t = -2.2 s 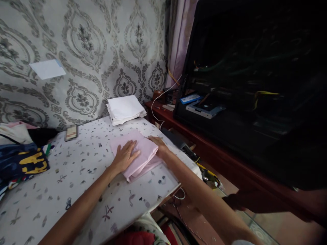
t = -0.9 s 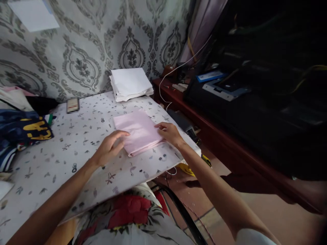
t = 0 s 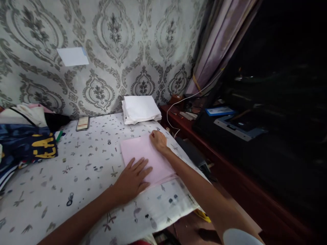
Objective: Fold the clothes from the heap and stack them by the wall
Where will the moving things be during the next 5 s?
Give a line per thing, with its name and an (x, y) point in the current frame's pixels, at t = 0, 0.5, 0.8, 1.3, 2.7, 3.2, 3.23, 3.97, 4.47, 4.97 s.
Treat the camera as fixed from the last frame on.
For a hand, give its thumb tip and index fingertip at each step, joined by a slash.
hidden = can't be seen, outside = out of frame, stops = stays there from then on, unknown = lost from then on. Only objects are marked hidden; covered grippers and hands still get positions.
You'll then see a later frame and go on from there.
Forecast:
pink garment: (147, 160) (146, 165) (145, 165) (144, 165) (129, 169) (121, 167) (121, 167) (121, 172) (125, 159) (139, 104)
left hand: (149, 182)/(152, 168) (137, 160)/(141, 153) (123, 139)/(125, 137) (124, 139)/(125, 140) (111, 163)/(113, 158) (133, 173)/(134, 159) (135, 175)/(136, 161) (101, 164)/(97, 165) (107, 157)/(106, 144) (132, 106)/(127, 98)
right hand: (151, 135)/(150, 136) (143, 137)/(141, 134) (144, 140)/(143, 136) (144, 140)/(143, 136) (149, 151)/(149, 150) (136, 144)/(135, 144) (136, 143)/(135, 144) (132, 147)/(134, 145) (145, 144)/(141, 132) (143, 101)/(144, 95)

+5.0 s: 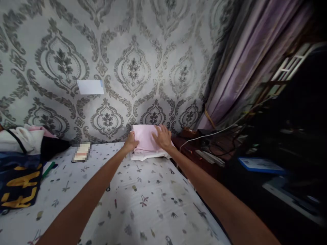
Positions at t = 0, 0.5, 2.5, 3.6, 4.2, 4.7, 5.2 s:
navy garment with yellow letters: (18, 180) (18, 180) outside outside stops
left hand: (140, 140)/(135, 129) (117, 172)/(120, 160) outside outside (59, 202)/(76, 181) outside outside
right hand: (153, 135)/(154, 128) (143, 138)/(146, 132) unknown

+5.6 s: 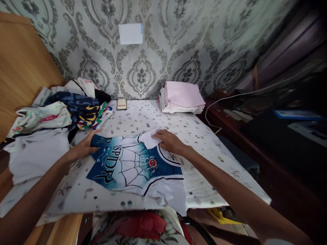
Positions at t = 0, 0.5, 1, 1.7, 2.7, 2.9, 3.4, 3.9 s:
teal and white spider shirt: (137, 165) (136, 151) (135, 146) (137, 149) (136, 149) (135, 146) stops
left hand: (102, 149)/(103, 133) (108, 121)/(105, 123) (106, 135)/(102, 132) (100, 161)/(97, 154) (172, 190)/(180, 171) (172, 179)/(178, 175) (131, 130)/(130, 123) (126, 134)/(123, 125)
right hand: (162, 141)/(153, 136) (159, 106)/(159, 108) (164, 139)/(166, 129) (181, 176)/(183, 180) (190, 177)/(185, 175) (169, 147)/(163, 146) (146, 128)/(146, 122) (147, 127)/(148, 122)

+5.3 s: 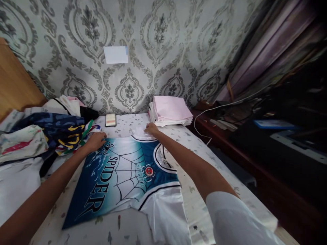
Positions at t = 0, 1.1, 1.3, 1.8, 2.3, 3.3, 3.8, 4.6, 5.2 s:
left hand: (104, 140)/(106, 139) (97, 149)/(103, 145) (124, 152)/(127, 146) (119, 150)/(121, 144) (87, 148)/(92, 147) (96, 187)/(100, 176) (73, 216)/(86, 209) (88, 175)/(86, 173) (149, 160)/(146, 162)
right hand: (142, 127)/(144, 126) (158, 157)/(152, 153) (158, 142)/(153, 141) (149, 147)/(148, 139) (137, 152)/(134, 143) (169, 187)/(165, 178) (182, 219)/(177, 222) (172, 183)/(161, 162) (172, 168)/(167, 159)

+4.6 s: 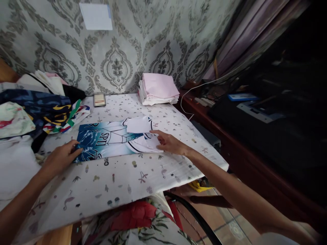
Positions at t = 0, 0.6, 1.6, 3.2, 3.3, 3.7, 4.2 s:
teal and white spider shirt: (118, 139) (119, 139) (119, 138) (127, 136) (131, 136) (134, 136) (134, 136)
left hand: (83, 147)/(80, 146) (138, 132)/(136, 134) (113, 156)/(112, 138) (101, 113)/(100, 111) (112, 114)/(112, 111) (129, 115)/(128, 117) (128, 123)/(132, 119)
right hand: (157, 147)/(149, 133) (158, 136)/(155, 131) (134, 142)/(133, 133) (106, 146)/(105, 143) (117, 145)/(118, 142) (129, 146)/(131, 145) (129, 146)/(131, 146)

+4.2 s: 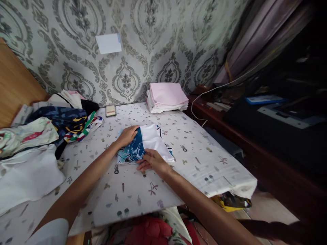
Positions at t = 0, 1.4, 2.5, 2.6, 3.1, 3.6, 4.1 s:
teal and white spider shirt: (143, 145) (153, 146) (157, 145) stops
left hand: (137, 132)/(140, 128) (154, 129)/(154, 125) (161, 142)/(155, 132) (161, 142)/(155, 131) (153, 135)/(153, 127) (148, 125)/(145, 128) (159, 158)/(157, 143)
right hand: (138, 155)/(140, 155) (165, 127)/(154, 126) (161, 131)/(161, 125) (161, 134)/(162, 127) (165, 142)/(161, 136) (147, 146)/(150, 134) (152, 136)/(149, 130)

